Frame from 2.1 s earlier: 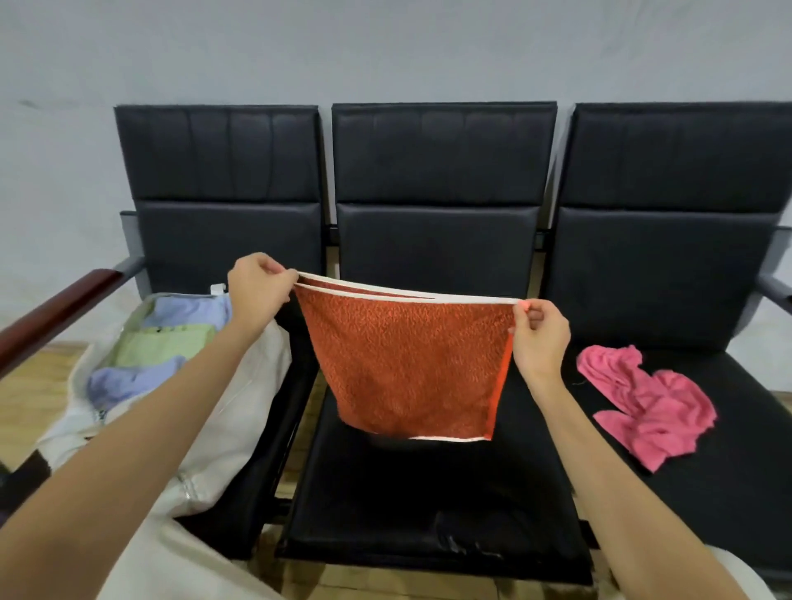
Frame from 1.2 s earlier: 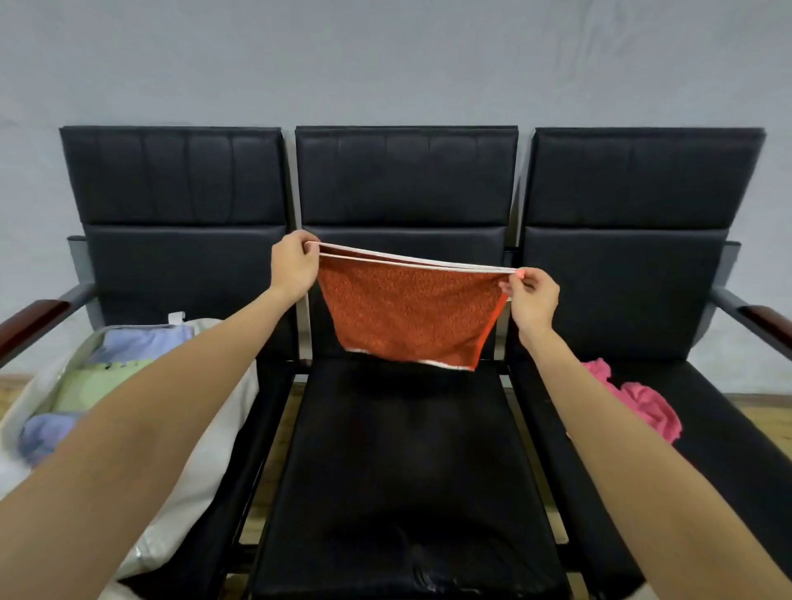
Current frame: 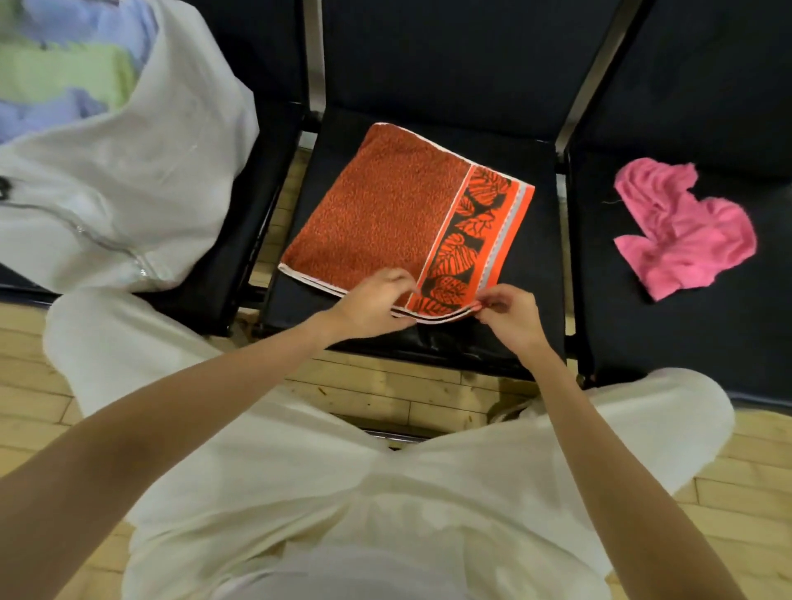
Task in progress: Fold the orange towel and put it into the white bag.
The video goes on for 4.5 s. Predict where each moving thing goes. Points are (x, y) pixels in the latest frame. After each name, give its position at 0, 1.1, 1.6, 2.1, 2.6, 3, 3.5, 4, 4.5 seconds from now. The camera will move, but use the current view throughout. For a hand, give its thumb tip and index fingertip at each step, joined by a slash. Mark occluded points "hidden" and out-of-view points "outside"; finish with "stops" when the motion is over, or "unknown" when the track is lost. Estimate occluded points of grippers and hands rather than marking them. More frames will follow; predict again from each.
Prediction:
orange towel: (406, 223) (410, 225) (400, 234) (381, 233) (390, 222) (396, 226) (403, 249) stops
left hand: (408, 321)/(413, 294) (442, 294)/(441, 290) (384, 275)/(381, 279) (318, 266)/(312, 272) (317, 281)/(326, 273) (332, 286)/(341, 278) (348, 319)/(355, 319) (371, 232)/(361, 223) (373, 254)/(356, 243)
right hand: (481, 312)/(475, 303) (527, 207)/(524, 214) (462, 158)/(464, 157) (386, 159)/(390, 159) (390, 282)/(383, 272) (385, 322)/(386, 312) (424, 311)/(428, 318) (454, 260)/(447, 262) (443, 278)/(452, 276)

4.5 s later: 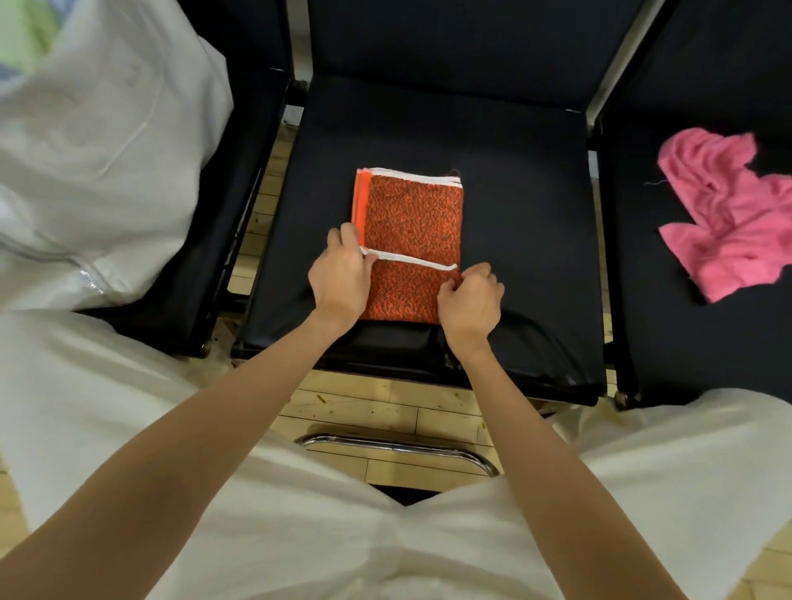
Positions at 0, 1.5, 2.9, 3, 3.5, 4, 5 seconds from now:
orange towel: (408, 247) (409, 273) (372, 196) (314, 141) outside outside outside
left hand: (373, 253)/(353, 240) (362, 228)/(346, 229) (323, 183)/(306, 170) (262, 144)/(244, 123) outside outside outside
right hand: (457, 280)/(468, 277) (454, 262)/(455, 263) (421, 214)/(437, 209) (379, 177)/(389, 167) (90, 11)/(123, 22) outside outside

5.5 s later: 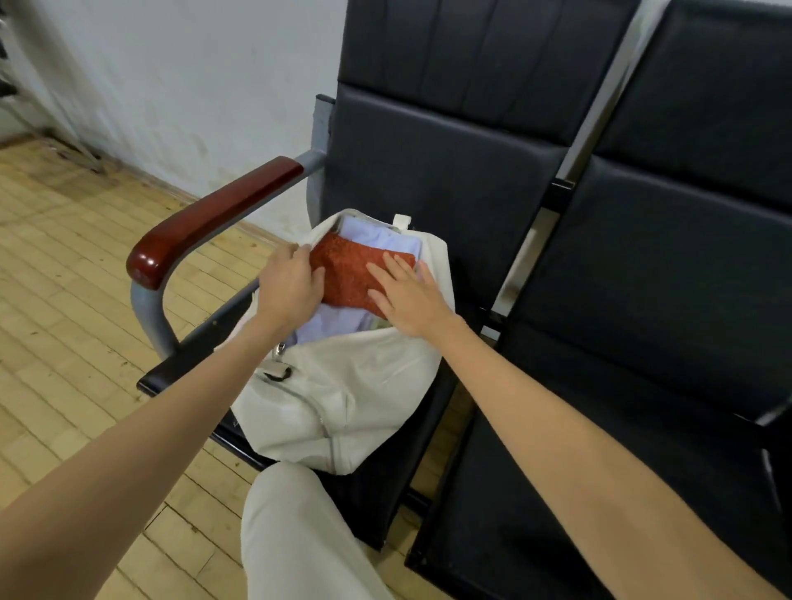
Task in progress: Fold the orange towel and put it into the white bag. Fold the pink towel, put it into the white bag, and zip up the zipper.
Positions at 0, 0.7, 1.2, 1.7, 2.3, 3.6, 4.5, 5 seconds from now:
orange towel: (359, 272) (405, 293) stops
pink towel: outside outside outside outside outside outside (733, 575) (692, 564)
left hand: (316, 265)/(305, 253) (629, 445)/(617, 410) outside outside outside (739, 465)/(734, 465) (537, 463)/(544, 469) (525, 463)/(533, 451)
right hand: (373, 288)/(371, 262) (718, 517)/(745, 481) outside outside outside outside outside (710, 587)/outside

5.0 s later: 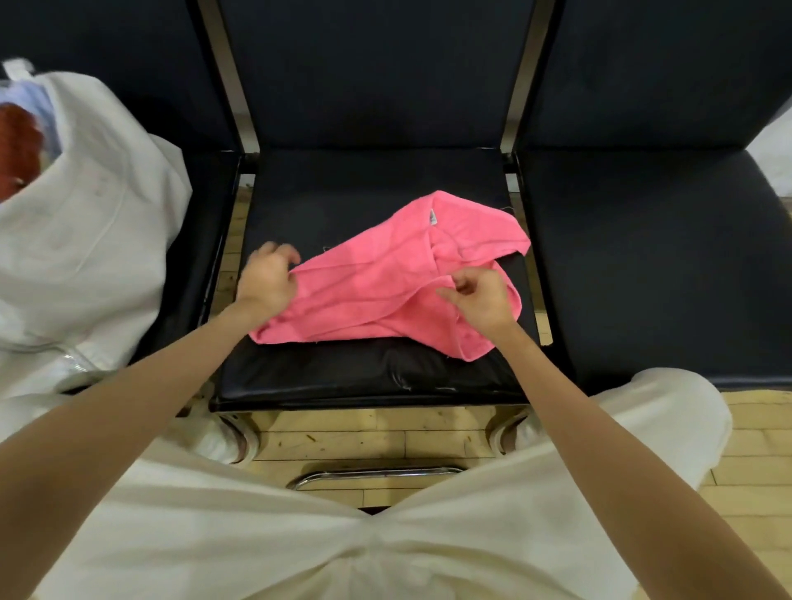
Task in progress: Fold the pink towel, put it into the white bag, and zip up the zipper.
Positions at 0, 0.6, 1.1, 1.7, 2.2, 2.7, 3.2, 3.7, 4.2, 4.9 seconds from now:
pink towel: (398, 280) (415, 275) (404, 266) (403, 267) (403, 268) (401, 281) (392, 282) (397, 287) (403, 284) (407, 266)
left hand: (285, 276)/(293, 263) (368, 249)/(379, 232) (341, 217)/(340, 221) (337, 216)/(354, 202) (363, 218)/(369, 220) (417, 260)/(423, 256) (325, 286)/(320, 262) (266, 329)/(255, 322) (247, 282)/(248, 291) (233, 220)/(229, 213)
right hand: (440, 291)/(449, 295) (440, 284)/(438, 277) (422, 281)/(418, 277) (435, 281)/(425, 277) (422, 291)/(418, 286) (432, 266)/(436, 254) (443, 273)/(440, 267) (442, 260)/(446, 253) (494, 237)/(499, 234) (531, 204)/(530, 200)

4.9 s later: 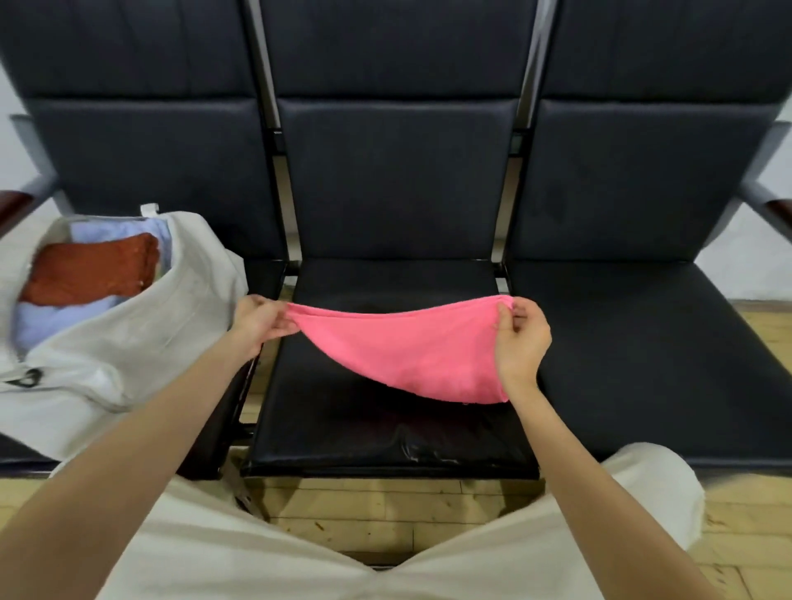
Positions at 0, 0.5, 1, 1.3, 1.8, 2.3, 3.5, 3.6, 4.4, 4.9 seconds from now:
pink towel: (415, 349) (372, 269) (345, 296) (371, 255) (392, 229) (378, 358) (377, 353) (377, 350) (377, 359) (348, 361)
left hand: (287, 313)/(285, 308) (204, 157)/(204, 155) (179, 148)/(182, 146) (228, 136)/(252, 144) (258, 205)/(276, 201) (267, 411)/(276, 412) (452, 405)/(440, 408) (443, 402)/(431, 406) (418, 418)/(402, 412) (318, 426)/(302, 424)
right hand: (504, 305)/(504, 302) (521, 213)/(517, 211) (490, 218)/(488, 218) (500, 184)/(495, 185) (512, 222)/(511, 220) (465, 409)/(468, 408) (485, 392)/(486, 400) (482, 381)/(481, 389) (464, 295)/(462, 297) (365, 286)/(365, 288)

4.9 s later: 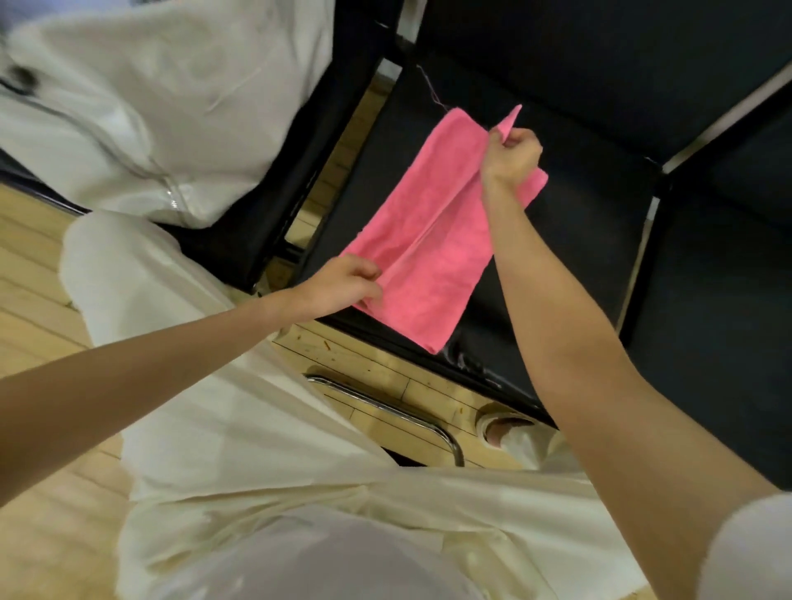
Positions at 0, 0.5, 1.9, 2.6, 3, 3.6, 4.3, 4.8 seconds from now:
pink towel: (439, 235) (429, 230) (450, 252) (449, 261) (450, 264) (449, 277) (444, 263) (442, 257)
left hand: (381, 300)/(369, 300) (347, 284)/(327, 294) (383, 306)/(368, 308) (411, 251)/(395, 243) (394, 298)/(410, 275) (401, 282)/(409, 276) (406, 236)/(395, 209) (406, 242)/(392, 230)
right hand: (498, 133)/(497, 138) (445, 148)/(444, 152) (475, 323)/(474, 329) (486, 293)/(494, 301) (457, 327)/(458, 298) (489, 311)/(505, 329) (484, 266)/(503, 259) (488, 273)/(502, 266)

